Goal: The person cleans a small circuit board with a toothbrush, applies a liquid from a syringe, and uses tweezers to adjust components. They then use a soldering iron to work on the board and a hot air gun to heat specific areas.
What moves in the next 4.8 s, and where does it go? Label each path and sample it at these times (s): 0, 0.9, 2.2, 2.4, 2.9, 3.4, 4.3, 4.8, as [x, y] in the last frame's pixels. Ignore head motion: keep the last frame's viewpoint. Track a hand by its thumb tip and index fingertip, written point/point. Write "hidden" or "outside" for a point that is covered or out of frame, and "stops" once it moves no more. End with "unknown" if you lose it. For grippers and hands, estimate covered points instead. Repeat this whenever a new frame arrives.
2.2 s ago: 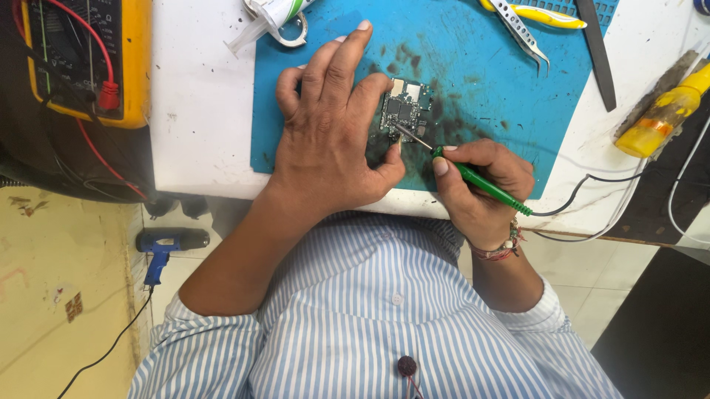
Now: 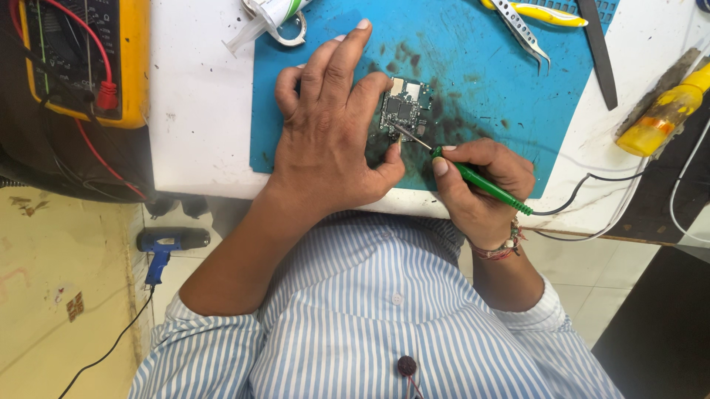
small green circuit board: hidden [406, 109] [406, 123] stops

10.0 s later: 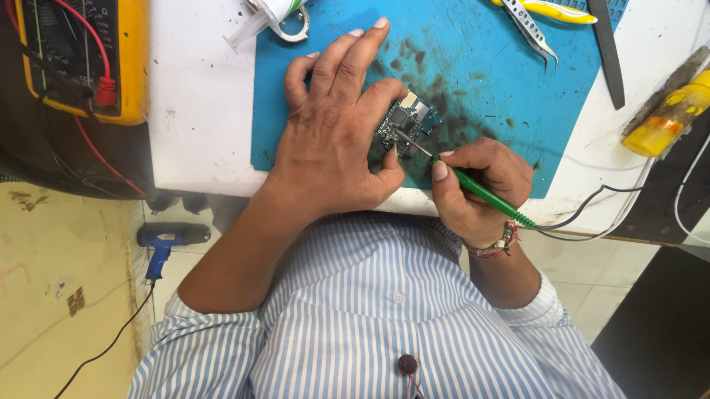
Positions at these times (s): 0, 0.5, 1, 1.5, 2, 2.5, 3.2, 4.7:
small green circuit board: hidden [405, 121] [413, 96] [413, 112] [413, 112] [413, 112] [413, 112] [402, 112]
green soldering iron: [467, 181] [475, 176] [491, 144] [497, 134] [503, 174] [504, 163] [479, 191] [487, 186]
right hand: [443, 162]/[450, 160] [456, 153]/[463, 153] [450, 132]/[484, 96] [449, 131]/[492, 86] [448, 169]/[498, 131] [450, 157]/[491, 116] [467, 172]/[477, 140] [476, 181]/[486, 158]

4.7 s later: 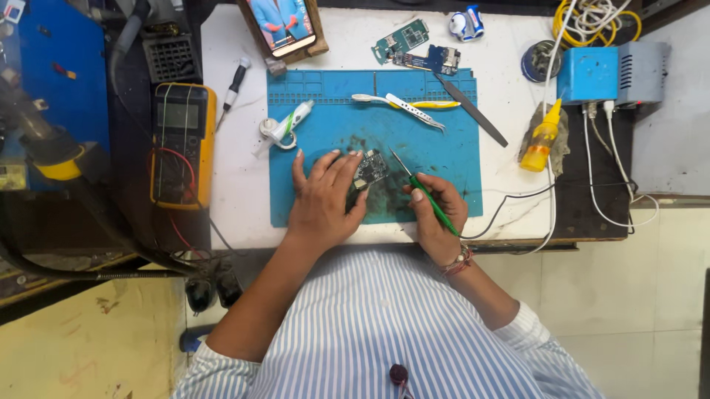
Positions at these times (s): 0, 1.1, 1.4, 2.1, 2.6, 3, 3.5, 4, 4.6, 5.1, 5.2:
green soldering iron: [426, 195] [426, 208] [426, 208] [424, 209] [425, 209] [424, 210] [423, 210] [425, 211] [424, 210] [425, 204] [427, 202]
left hand: [364, 196]/[356, 154] [366, 192]/[362, 178] [367, 191]/[363, 177] [366, 190]/[361, 176] [366, 190]/[361, 176] [365, 190]/[360, 176] [365, 189]/[361, 176] [366, 189]/[362, 176] [366, 194]/[361, 177] [369, 191]/[360, 174] [371, 191]/[359, 171]
right hand: [417, 193]/[419, 177] [412, 199]/[415, 194] [412, 199]/[416, 195] [410, 200]/[413, 197] [409, 200]/[413, 198] [408, 200]/[412, 198] [407, 201]/[412, 198] [409, 201]/[413, 200] [408, 200]/[412, 198] [414, 196]/[417, 190] [415, 195]/[418, 188]

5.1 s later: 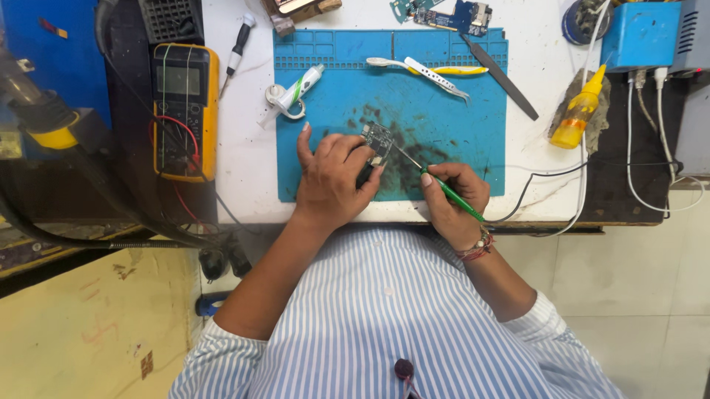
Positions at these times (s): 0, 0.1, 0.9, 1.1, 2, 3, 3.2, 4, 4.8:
green soldering iron: [440, 185] [442, 184] [452, 177] [454, 172] [432, 140] [453, 131] [585, 170] outside outside
small white magnifier loupe: [287, 103] [287, 103] [288, 96] [284, 93] [378, 153] [376, 148] [380, 150] [387, 169] [336, 112]
white syringe with green label: [295, 92] [295, 92] [279, 63] stops
left hand: [380, 171]/[370, 153] [382, 171]/[369, 149] [292, 121]/[283, 83] [306, 113]/[270, 84] [378, 168]/[369, 144] [377, 164]/[366, 143] [381, 167]/[371, 143] [381, 185]/[377, 161] [344, 134]/[325, 106]
right hand: [428, 177]/[432, 169] [429, 175]/[433, 167] [431, 177]/[435, 168] [433, 175]/[438, 167] [400, 185]/[409, 143] [414, 174]/[420, 138] [556, 158]/[550, 135] outside outside

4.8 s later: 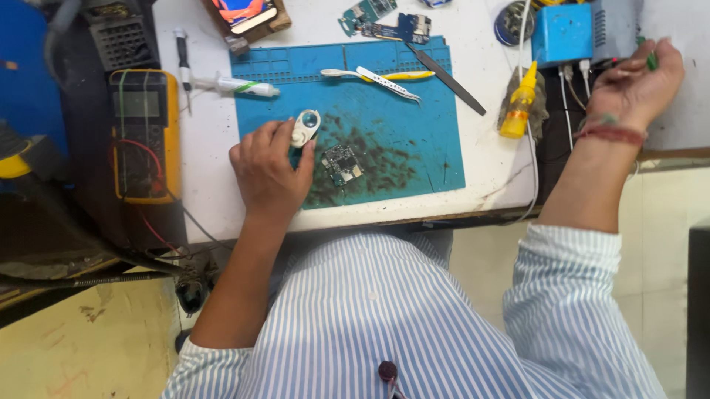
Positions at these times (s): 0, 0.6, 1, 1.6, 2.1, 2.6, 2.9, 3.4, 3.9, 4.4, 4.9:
small green circuit board: [342, 165] [342, 165] [342, 165] [342, 165] [342, 165] [342, 165] [342, 165] [352, 155] [355, 146] stops
green soldering iron: [650, 58] [650, 76] [650, 76] [650, 76] [650, 76] [650, 76] [650, 76] hidden hidden hidden hidden
black and yellow hot air gun: [13, 162] [34, 143] [6, 146] [354, 156] [301, 188] [254, 187] [261, 175] [270, 139] [308, 88] [301, 65] [308, 62]
curved metal tweezers: [388, 83] [388, 83] [388, 83] [388, 83] [388, 83] [395, 87] [424, 135] [366, 155] [443, 146] [411, 136] [408, 141]
left hand: [315, 148]/[294, 124] [86, 177]/[48, 176] [86, 201]/[58, 204] [332, 248]/[319, 235] [273, 225]/[261, 197] [264, 178]/[257, 187] [244, 150]/[245, 164] [234, 116]/[235, 131] [302, 41]/[302, 63] [295, 37]/[293, 56] [316, 50]/[313, 66]
right hand: [670, 38]/[656, 41] [401, 152]/[400, 141] [412, 160]/[412, 149] [336, 189]/[317, 159] [350, 180]/[347, 169] [405, 106]/[409, 91] [416, 147]/[411, 144] [351, 178]/[367, 153] [443, 139]/[422, 147] [403, 140]/[403, 125] [399, 145]/[401, 132]

